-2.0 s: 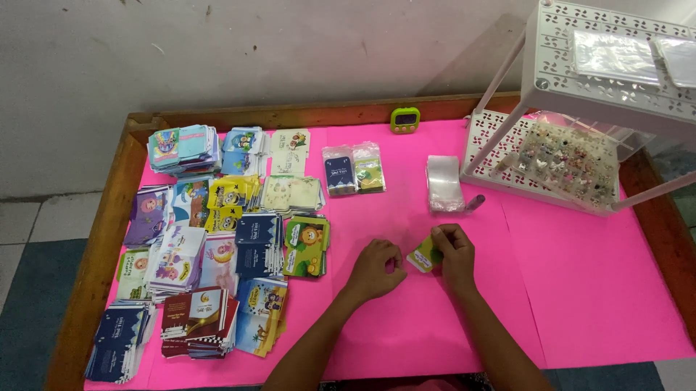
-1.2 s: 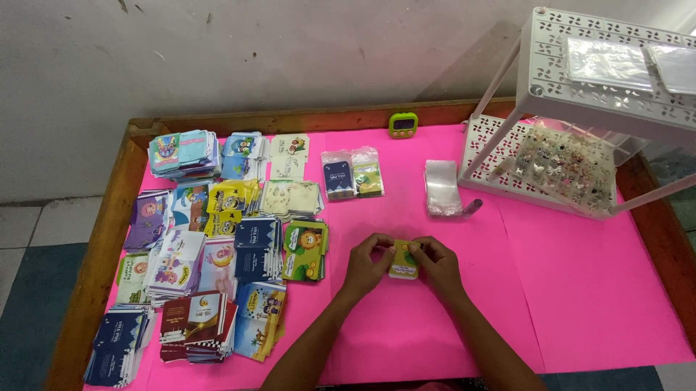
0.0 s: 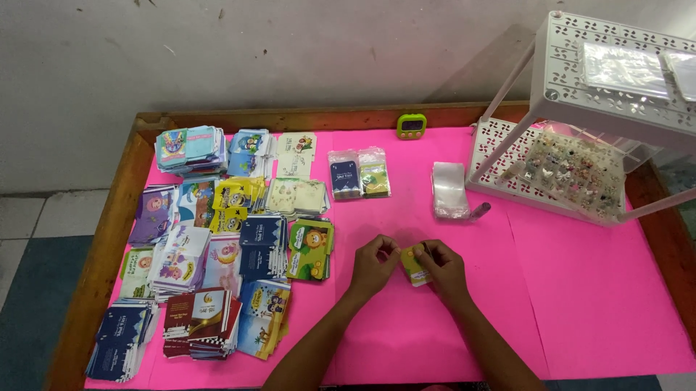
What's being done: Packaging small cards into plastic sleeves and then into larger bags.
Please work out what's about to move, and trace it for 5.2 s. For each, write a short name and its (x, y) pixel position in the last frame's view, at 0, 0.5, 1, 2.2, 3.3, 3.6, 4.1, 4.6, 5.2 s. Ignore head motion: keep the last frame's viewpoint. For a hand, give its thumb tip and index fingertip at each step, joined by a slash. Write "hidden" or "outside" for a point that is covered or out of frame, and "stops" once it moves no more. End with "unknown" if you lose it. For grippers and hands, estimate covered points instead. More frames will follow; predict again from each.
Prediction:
green lion card envelope: (415, 265) (413, 253) (407, 260) (403, 243) (404, 237) (402, 241) (401, 245) (410, 234) (401, 242)
clear plastic sleeve: hidden hidden (405, 245) (399, 219) (369, 220) (368, 219) (373, 221) (366, 220) (386, 227)
left hand: (397, 252)/(397, 251) (394, 243)/(391, 236) (399, 246)/(398, 241) (396, 239)/(381, 214) (372, 229)/(363, 214) (372, 228)/(364, 213) (374, 229)/(365, 215) (373, 229)/(365, 216) (385, 235)/(379, 213)
right hand: (414, 252)/(414, 252) (420, 245)/(419, 237) (415, 253)/(416, 240) (407, 255)/(404, 238) (409, 248)/(417, 232) (405, 247)/(418, 225) (408, 247)/(416, 237) (416, 241)/(422, 234) (407, 246)/(414, 235)

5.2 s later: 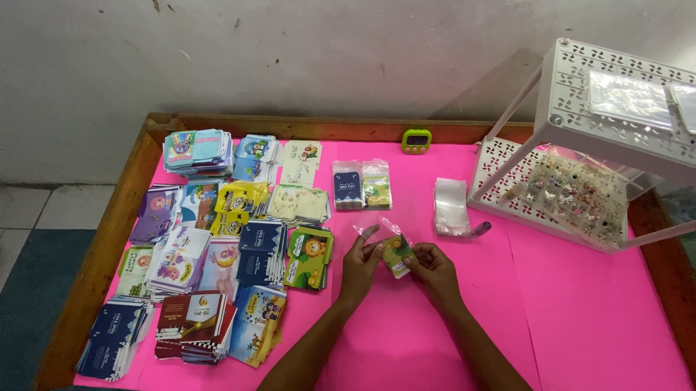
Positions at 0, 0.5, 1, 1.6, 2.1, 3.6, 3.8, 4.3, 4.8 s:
green lion card envelope: (397, 255) (393, 245) (396, 239) (395, 239) (399, 241) stops
clear plastic sleeve: (383, 239) (387, 241) (393, 237) (393, 238) (398, 241) (401, 244) stops
left hand: (381, 247)/(377, 224) (379, 245)/(378, 225) (391, 251)/(385, 233) (383, 245)/(383, 245) (388, 249)/(389, 249) (394, 253)/(393, 255) (386, 246)/(387, 242) (378, 242)/(379, 239) (379, 244)/(379, 244)

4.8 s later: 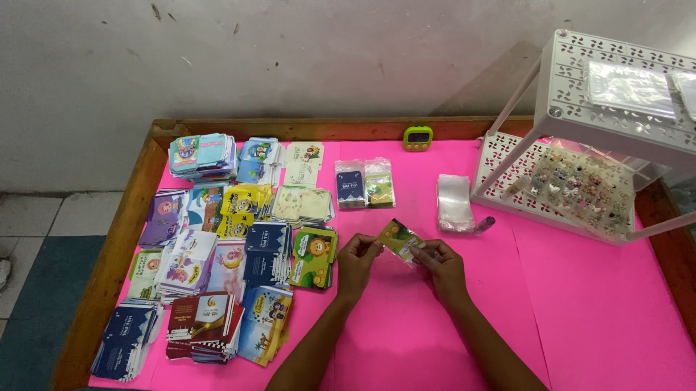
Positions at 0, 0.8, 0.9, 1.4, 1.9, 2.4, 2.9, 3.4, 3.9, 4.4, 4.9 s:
green lion card envelope: (400, 241) (398, 243) (399, 242) (397, 246) (396, 247) (396, 250) (375, 236) (386, 242) (379, 250) (390, 242) (404, 232)
clear plastic sleeve: (403, 243) (403, 246) (404, 246) (401, 248) (400, 249) (400, 252) (374, 232) (385, 237) (377, 245) (387, 236) (404, 224)
left hand: (380, 242)/(381, 242) (380, 243)/(379, 240) (380, 244)/(379, 240) (378, 244)/(378, 244) (374, 245)/(377, 247) (381, 244)/(380, 235) (388, 250)/(382, 242) (405, 254)/(398, 247) (396, 249)/(391, 251) (404, 248)/(398, 247) (395, 247)/(393, 242)
right hand: (411, 251)/(416, 247) (410, 256)/(416, 248) (411, 257)/(416, 246) (412, 258)/(416, 247) (412, 260)/(414, 250) (410, 260)/(414, 251) (426, 244)/(414, 242) (411, 257)/(409, 253) (407, 264)/(405, 260) (407, 259)/(406, 256) (415, 250)/(414, 248)

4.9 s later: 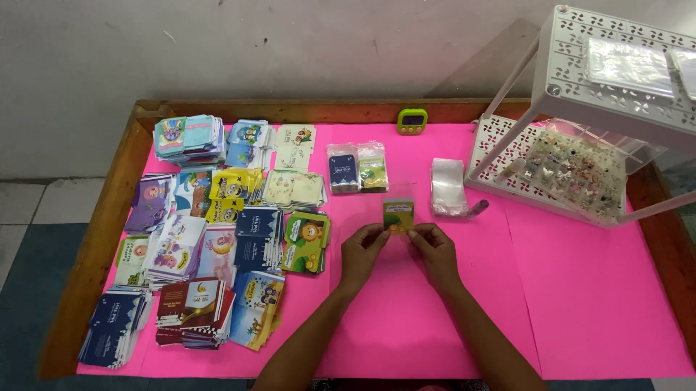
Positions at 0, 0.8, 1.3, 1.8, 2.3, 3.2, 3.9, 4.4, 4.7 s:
green lion card envelope: (398, 216) (396, 214) (380, 179) (372, 174) stops
clear plastic sleeve: (398, 209) (396, 208) (380, 172) (371, 166) stops
left hand: (389, 232)/(386, 226) (385, 228)/(383, 224) (377, 226)/(379, 230) (377, 227)/(379, 231) (377, 225)/(377, 231) (375, 225)/(377, 230) (365, 230)/(352, 213) (327, 244)/(312, 233) (321, 239)/(314, 237)
right hand: (408, 234)/(408, 232) (413, 235)/(410, 228) (393, 194)/(400, 184) (371, 190)/(378, 172) (367, 193)/(365, 176) (367, 194)/(391, 161) (381, 243)/(390, 212) stops

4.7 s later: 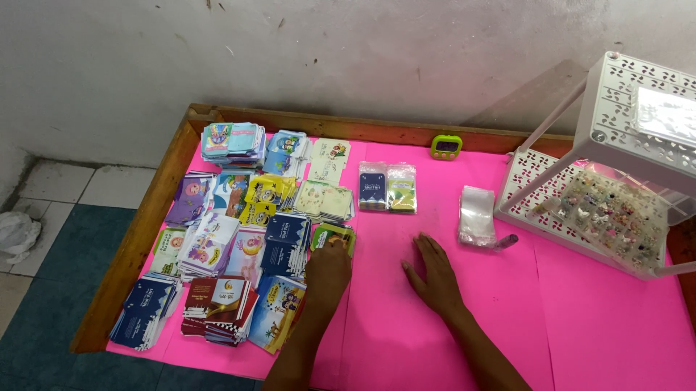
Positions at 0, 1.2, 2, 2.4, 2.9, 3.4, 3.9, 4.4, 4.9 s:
unfolded green lion card with white back: (331, 248) (409, 278) (405, 264) (405, 264) (412, 264) (408, 257) stops
small purple stick tool: (507, 241) (507, 241) (507, 241) (507, 241) (444, 262) (437, 260) stops
left hand: (345, 255)/(339, 252) (410, 252)/(409, 242) unknown
right hand: (404, 265)/(416, 241) (440, 247)/(436, 235) (426, 248)/(427, 234) (499, 234)/(534, 233) (439, 256)/(439, 250) (428, 263)/(434, 252) stops

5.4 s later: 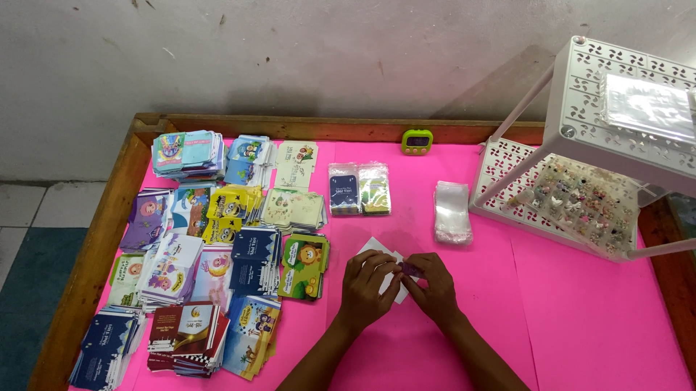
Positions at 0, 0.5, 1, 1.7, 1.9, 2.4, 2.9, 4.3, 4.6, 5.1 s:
left hand: (399, 270)/(397, 266) (399, 271)/(397, 269) (400, 271)/(397, 266) (400, 273)/(396, 269) (400, 272)/(395, 268) (404, 279)/(400, 268) (404, 281)/(401, 269) (405, 283)/(398, 274) stops
right hand: (402, 273)/(408, 262) (402, 272)/(408, 262) (402, 274)/(409, 261) (400, 275)/(408, 263) (401, 275)/(408, 263) (405, 277)/(403, 264) (405, 277)/(404, 264) (414, 284)/(396, 271) (418, 285)/(397, 276) (428, 274)/(405, 266)

